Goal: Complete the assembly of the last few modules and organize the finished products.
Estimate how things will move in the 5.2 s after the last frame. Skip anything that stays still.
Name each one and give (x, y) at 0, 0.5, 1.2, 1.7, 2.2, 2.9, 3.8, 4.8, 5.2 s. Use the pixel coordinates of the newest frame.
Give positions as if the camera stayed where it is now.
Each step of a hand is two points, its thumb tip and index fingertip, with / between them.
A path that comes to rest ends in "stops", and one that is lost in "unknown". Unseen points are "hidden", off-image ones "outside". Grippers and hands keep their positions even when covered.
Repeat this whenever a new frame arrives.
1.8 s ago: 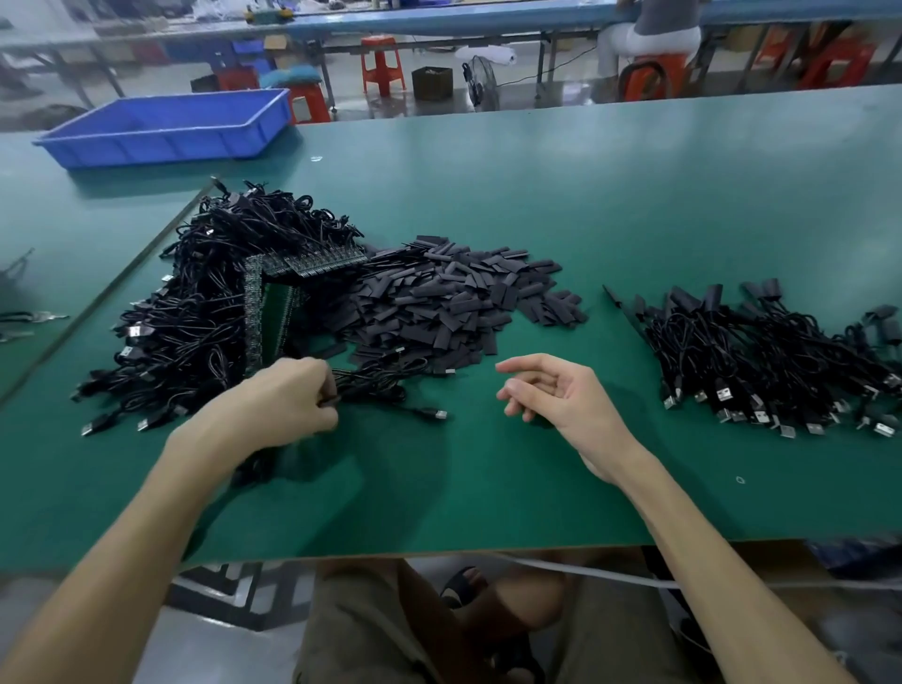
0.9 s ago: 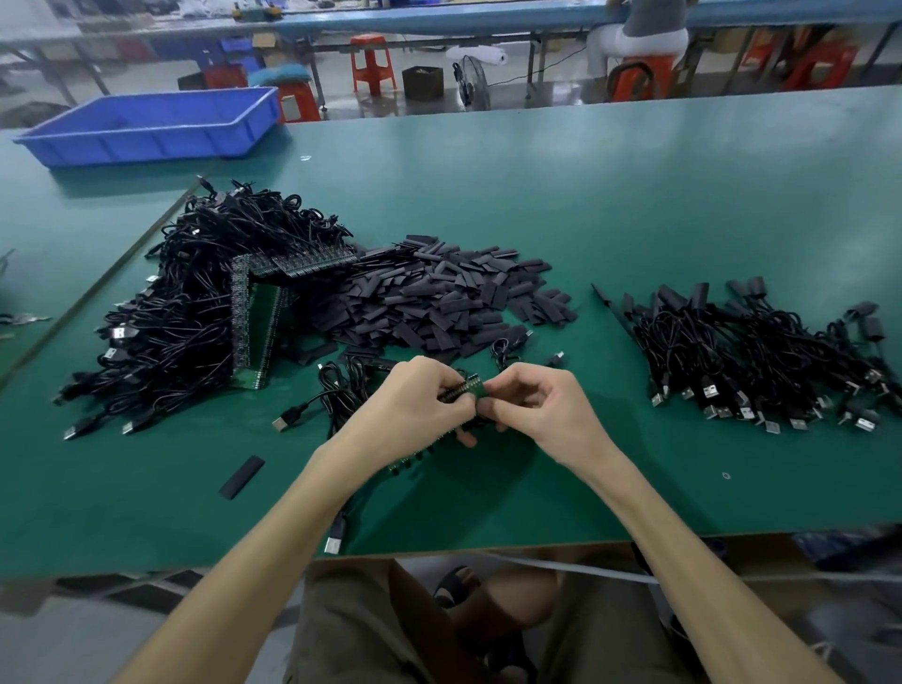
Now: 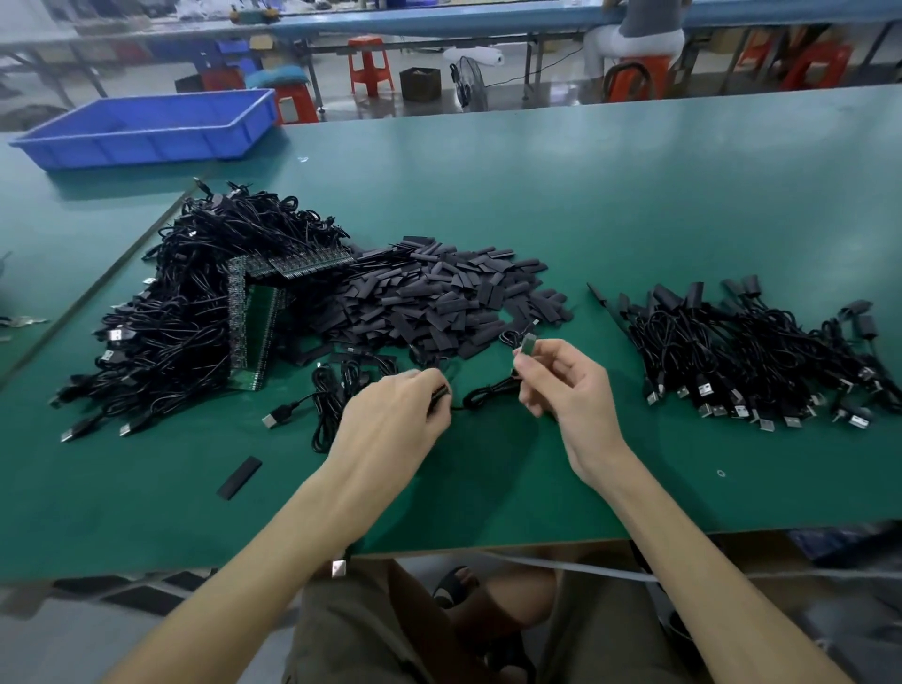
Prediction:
green circuit board strip with attached black cables: (352, 412) (277, 414) (277, 442) stops
black USB cable with small circuit board: (519, 338) (516, 337) (476, 380) (466, 436) (464, 426) (484, 369) (490, 374) (491, 380) (492, 386)
black USB cable with small circuit board: (486, 394) (392, 403) (363, 386) stops
flat black sleeve: hidden hidden hidden hidden (497, 354) (514, 369) (519, 370) (522, 374) (523, 385)
left hand: (444, 386)/(445, 392) (321, 426)/(325, 406) (464, 380)/(468, 377) (505, 442)/(472, 399) (492, 443)/(468, 418) (492, 372)/(474, 402) (491, 385)/(476, 384) (478, 384)/(483, 371) (471, 388)/(481, 382)
right hand: (518, 361)/(519, 363) (522, 362)/(524, 343) (514, 358)/(520, 350) (497, 356)/(492, 324) (510, 346)/(505, 353) (516, 368)/(509, 365) (526, 370)/(516, 363) (528, 375)/(522, 369) (520, 381)/(513, 378)

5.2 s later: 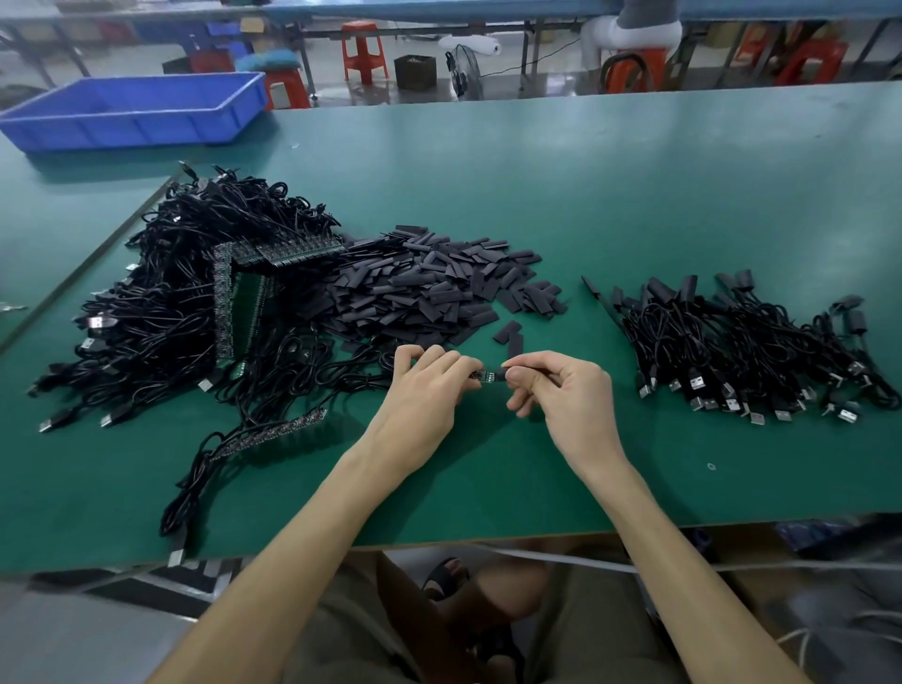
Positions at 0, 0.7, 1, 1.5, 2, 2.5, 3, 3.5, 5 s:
black USB cable with small circuit board: (485, 377) (480, 376) (479, 373) (484, 366) (480, 378) (480, 379) (478, 374) (480, 382) (452, 385)
left hand: (463, 378)/(474, 372) (458, 373)/(464, 371) (468, 375)/(469, 373) (480, 362)/(485, 360) (470, 367)/(470, 392) (469, 366)/(468, 389) (463, 362)/(465, 386) (473, 371)/(471, 394) (484, 379)/(479, 376)
right hand: (513, 372)/(505, 368) (502, 377)/(497, 370) (500, 377)/(499, 364) (507, 369)/(504, 357) (490, 387)/(491, 372) (491, 388)/(495, 373) (496, 382)/(498, 359) (492, 391)/(490, 370) (498, 380)/(488, 374)

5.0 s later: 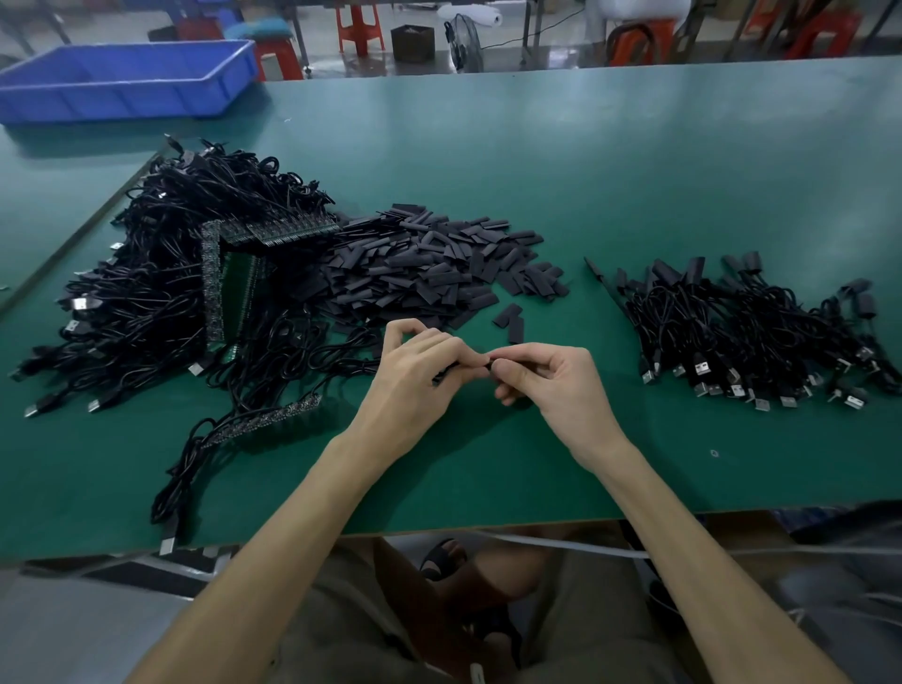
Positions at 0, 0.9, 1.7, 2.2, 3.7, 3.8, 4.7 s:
black USB cable with small circuit board: (448, 371) (450, 370) (445, 354) (442, 350) (477, 280) (504, 305) (628, 306)
flat black sleeve: (505, 364) (504, 368) (497, 356) (493, 353) (528, 217) (525, 227) hidden
left hand: (481, 364)/(476, 361) (479, 365)/(472, 363) (469, 354)/(465, 351) (463, 351)/(465, 338) (490, 291)/(482, 311) (529, 273)/(519, 298) (642, 296)/(604, 326)
right hand: (495, 366)/(486, 359) (490, 380)/(486, 364) (498, 364)/(497, 345) (516, 351)/(503, 348) (529, 333)/(517, 325) (514, 344)/(509, 333) (506, 389)/(501, 379)

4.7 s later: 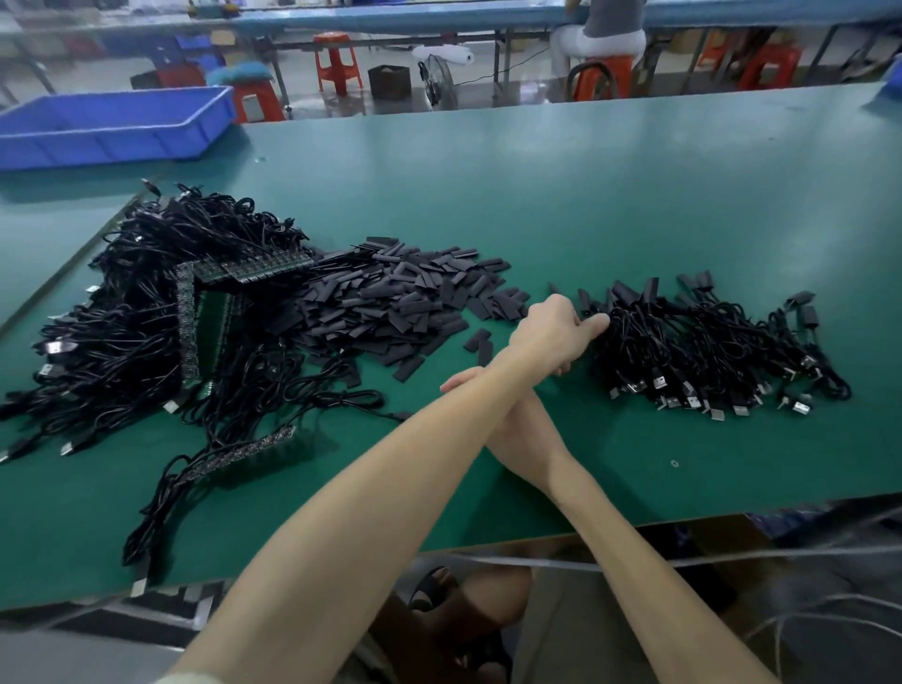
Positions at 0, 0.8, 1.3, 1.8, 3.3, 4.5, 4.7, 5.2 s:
green circuit board strip with attached black cables: (233, 454) (193, 493) (320, 430) (322, 433) (232, 440) stops
black USB cable with small circuit board: (345, 399) (314, 416) (427, 408) (450, 405) (299, 478) (346, 467) stops
flat black sleeve: hidden (479, 357) (479, 357) (479, 357) (483, 357) (469, 382) (463, 385) (471, 397)
left hand: (601, 317)/(569, 346) (294, 428)/(276, 431) (432, 420)/(408, 437) (419, 414)/(406, 433) (385, 378)/(404, 395) (416, 391)/(424, 407) stops
right hand: (478, 412)/(473, 402) (446, 402)/(443, 393) (439, 421)/(435, 407) (435, 427)/(451, 429) (474, 377)/(485, 332) (473, 386)/(464, 369) (461, 395)/(455, 370) (456, 407)/(448, 386)

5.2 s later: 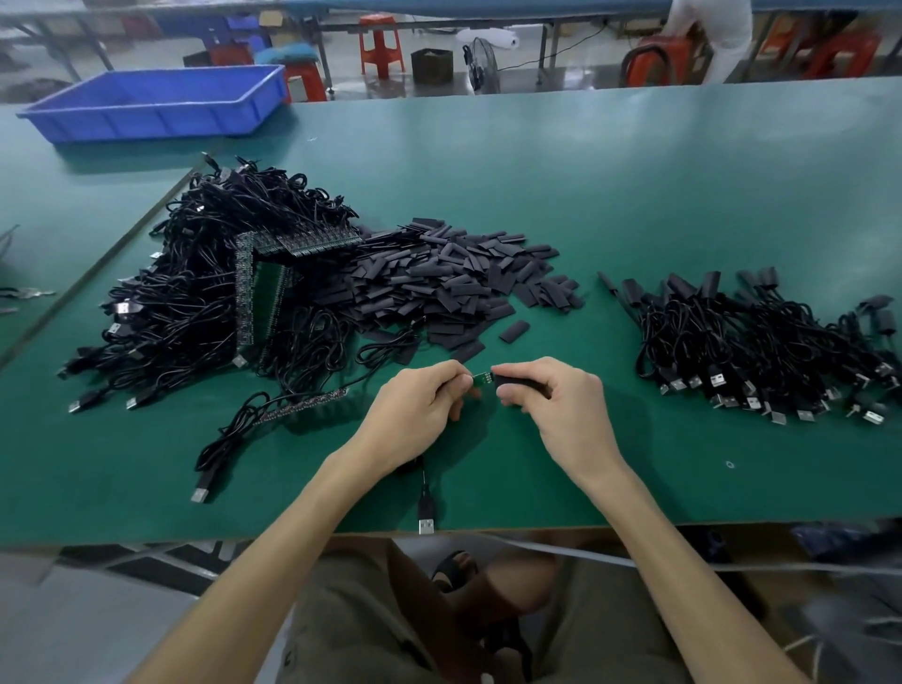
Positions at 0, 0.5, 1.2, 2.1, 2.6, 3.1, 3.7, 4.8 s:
black USB cable with small circuit board: (426, 430) (423, 430) (416, 431) stops
flat black sleeve: (517, 382) (513, 388) (497, 393) (491, 397) (489, 397) (490, 404) (490, 406) (493, 390)
left hand: (465, 373)/(473, 394) (465, 379)/(467, 408) (471, 384)/(467, 392) stops
right hand: (502, 390)/(495, 369) (499, 398)/(487, 377) (483, 397)/(485, 378) (483, 402)/(488, 381) (484, 406)/(495, 393) (480, 410)/(493, 399) (477, 408)/(486, 397) (484, 402)/(489, 385)

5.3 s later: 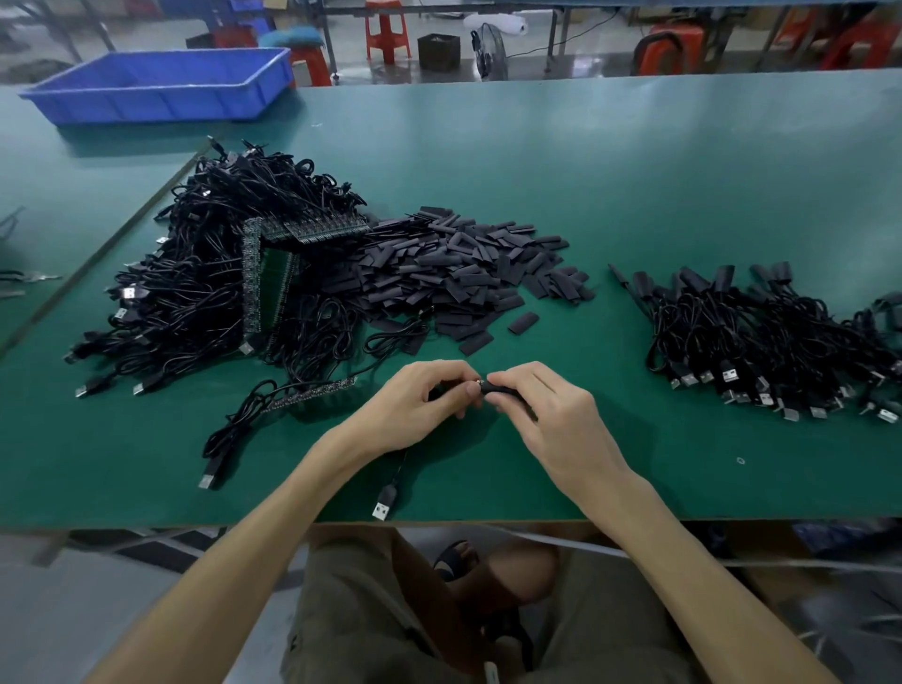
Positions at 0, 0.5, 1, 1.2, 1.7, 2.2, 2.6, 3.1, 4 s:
black USB cable with small circuit board: (419, 423) (416, 420) (414, 421) (414, 417) (415, 417) (414, 417) (413, 417) (417, 415) (460, 362)
flat black sleeve: (502, 391) (499, 388) (497, 397) (501, 380) (500, 385) (496, 388) (491, 393) (490, 394) (529, 317)
left hand: (478, 382)/(478, 403) (479, 384)/(477, 394) (483, 391)/(472, 404) (477, 378)/(467, 394) (479, 384)/(468, 397) (477, 384)/(466, 399) (473, 384)/(467, 404) (478, 389)/(469, 401) (475, 365)/(473, 369)
right hand: (497, 395)/(497, 381) (494, 393)/(495, 380) (487, 405)/(488, 387) (486, 396)/(492, 367) (490, 397)/(493, 377) (486, 401)/(487, 385) (478, 407)/(485, 389) (505, 377)/(494, 376) (566, 331)/(542, 334)

